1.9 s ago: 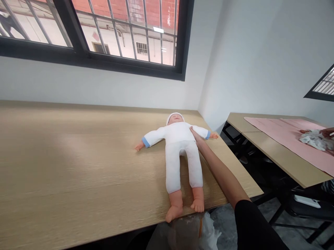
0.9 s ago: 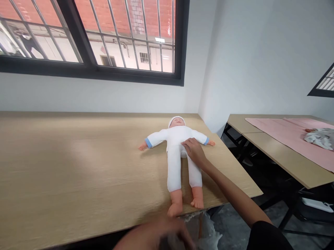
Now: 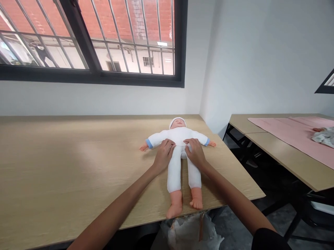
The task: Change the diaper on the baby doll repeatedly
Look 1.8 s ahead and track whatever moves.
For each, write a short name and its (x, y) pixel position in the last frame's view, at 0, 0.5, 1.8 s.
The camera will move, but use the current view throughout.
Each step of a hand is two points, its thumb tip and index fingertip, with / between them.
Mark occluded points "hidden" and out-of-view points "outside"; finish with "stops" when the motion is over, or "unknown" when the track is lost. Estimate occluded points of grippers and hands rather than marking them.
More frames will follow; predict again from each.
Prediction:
right hand: (188, 146)/(183, 143) (188, 149)/(186, 150) (190, 143)/(184, 144)

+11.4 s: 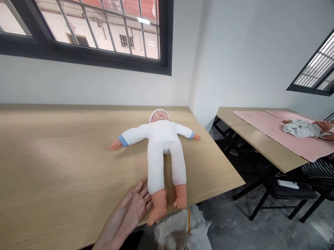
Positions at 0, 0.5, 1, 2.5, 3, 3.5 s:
white diaper with orange trim: (182, 229) (182, 229) (180, 231) (213, 166) (210, 170) (198, 167)
left hand: (148, 189)/(154, 177) (142, 184)/(153, 174) (148, 185)/(158, 180) unknown

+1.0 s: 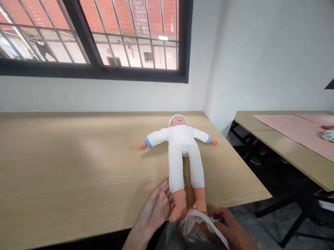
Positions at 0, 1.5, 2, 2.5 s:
white diaper with orange trim: (198, 231) (231, 170) (227, 174) (215, 170)
right hand: (206, 236)/(199, 227) (239, 203)/(217, 180) (236, 207)/(213, 185) (215, 200)/(199, 180)

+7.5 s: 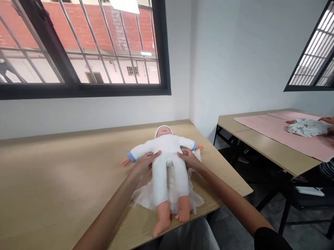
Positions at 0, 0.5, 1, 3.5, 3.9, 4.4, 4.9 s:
white diaper with orange trim: (171, 183) (171, 183) (175, 194) (172, 151) (172, 153) stops
left hand: (162, 153)/(160, 154) (161, 154)/(151, 149) (171, 178)/(157, 157) (163, 150)/(161, 154) (159, 150)/(158, 156) (162, 153)/(160, 152) (159, 153)/(158, 153)
right hand: (176, 155)/(179, 152) (179, 153)/(180, 149) (174, 187)/(171, 182) (185, 140)/(179, 141) (183, 145)/(182, 145) stops

